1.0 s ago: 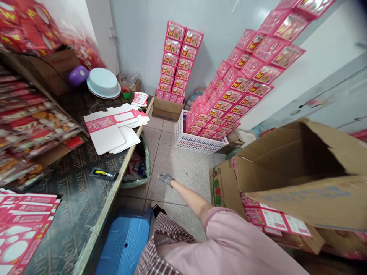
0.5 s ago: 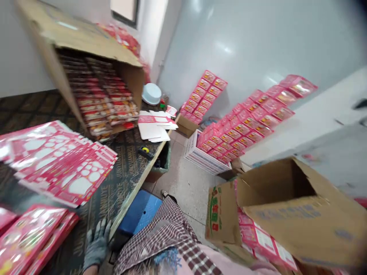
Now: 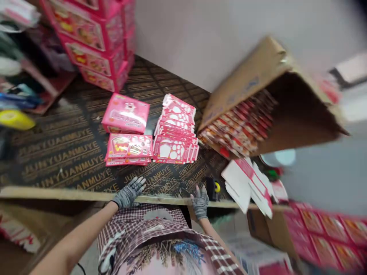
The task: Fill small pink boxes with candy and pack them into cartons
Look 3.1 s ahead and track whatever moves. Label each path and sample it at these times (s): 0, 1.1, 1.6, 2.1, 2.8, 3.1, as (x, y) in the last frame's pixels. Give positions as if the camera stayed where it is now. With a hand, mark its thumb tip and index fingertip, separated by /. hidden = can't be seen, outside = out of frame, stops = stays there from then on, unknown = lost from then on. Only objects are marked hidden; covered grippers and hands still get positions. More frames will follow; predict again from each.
left hand: (139, 204)/(146, 187) (126, 152)/(108, 146) (118, 150)/(117, 151) (129, 147)/(115, 135) (138, 160)/(144, 140) (137, 157)/(144, 140)

